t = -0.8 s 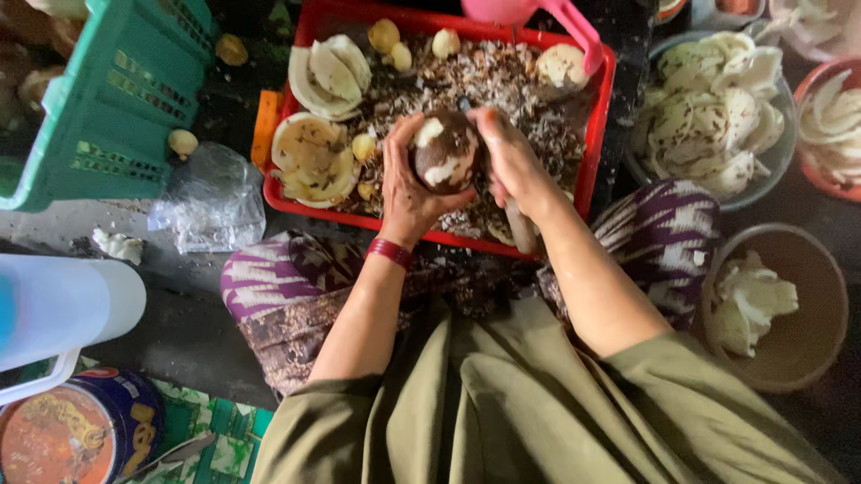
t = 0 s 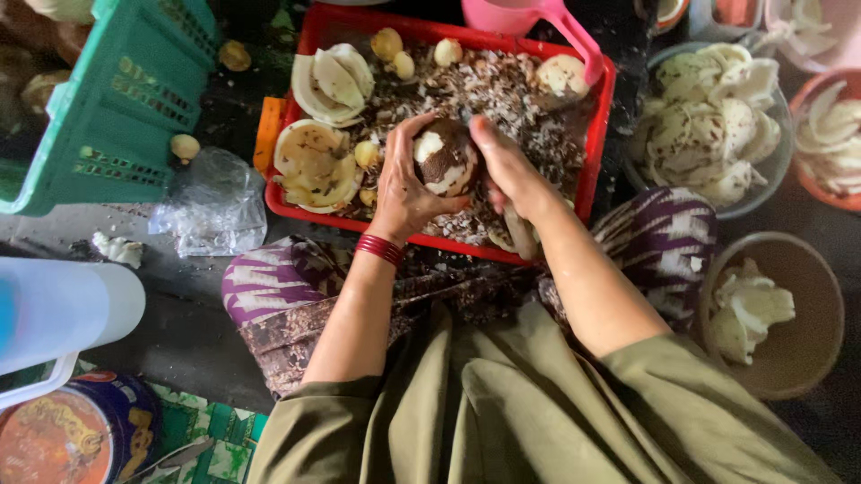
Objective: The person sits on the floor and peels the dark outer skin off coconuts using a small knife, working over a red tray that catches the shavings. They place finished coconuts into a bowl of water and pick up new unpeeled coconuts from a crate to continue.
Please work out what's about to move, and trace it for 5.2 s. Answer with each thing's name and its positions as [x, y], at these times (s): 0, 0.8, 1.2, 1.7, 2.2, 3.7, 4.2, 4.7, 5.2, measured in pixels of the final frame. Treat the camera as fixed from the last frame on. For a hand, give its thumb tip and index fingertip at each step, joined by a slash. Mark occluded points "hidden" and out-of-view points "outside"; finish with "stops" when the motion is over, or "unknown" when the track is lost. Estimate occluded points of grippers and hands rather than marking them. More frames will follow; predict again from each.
knife with wooden handle: [517, 222] [450, 108] [465, 173] [503, 155] [515, 180] [490, 103] [471, 55] stops
left hand: [465, 197]/[429, 112] [474, 200]/[426, 125] [468, 205]/[413, 113] [461, 204]/[391, 129] [465, 211]/[403, 132] [469, 208]/[409, 125] [471, 213]/[435, 123] [470, 195]/[439, 124] [472, 191]/[451, 124]
right hand: [483, 116]/[484, 119] [456, 127]/[489, 115] [466, 194]/[490, 138] [516, 122]/[480, 150] [504, 134]/[511, 195] [496, 158]/[497, 149] [479, 144]/[474, 145] [472, 134]/[466, 124] [468, 148]/[468, 149]

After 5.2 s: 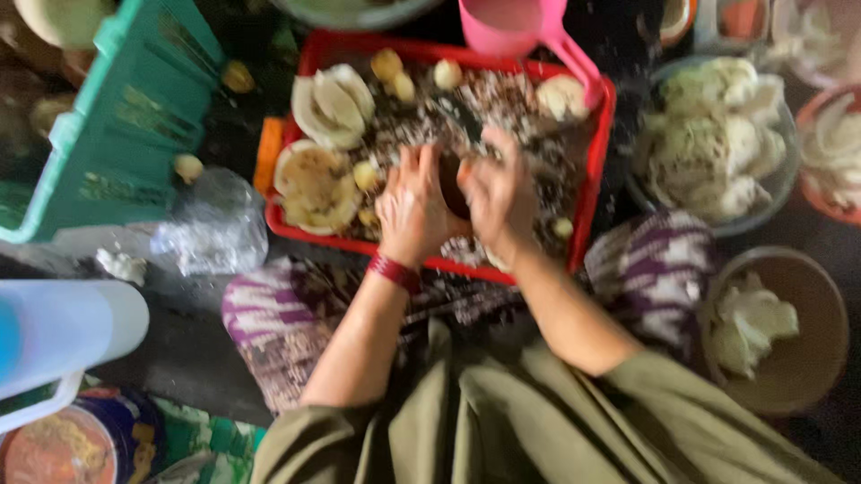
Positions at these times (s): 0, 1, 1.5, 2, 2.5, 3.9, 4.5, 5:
knife with wooden handle: [468, 128] [468, 128] [468, 128] [468, 128] [468, 128] [468, 128] [462, 138] [447, 104]
left hand: [468, 210]/[447, 145] [473, 207]/[443, 143] [473, 217]/[444, 148] [471, 223]/[437, 148] [475, 223]/[433, 142] [471, 211]/[436, 138] [466, 230]/[436, 153] [469, 224]/[437, 146]
right hand: [464, 167]/[465, 167] [463, 162]/[463, 144] [463, 152]/[465, 149] [454, 182]/[453, 161] [488, 144]/[475, 159] [445, 190]/[446, 167] [498, 172]/[503, 161] [508, 135]/[508, 108]

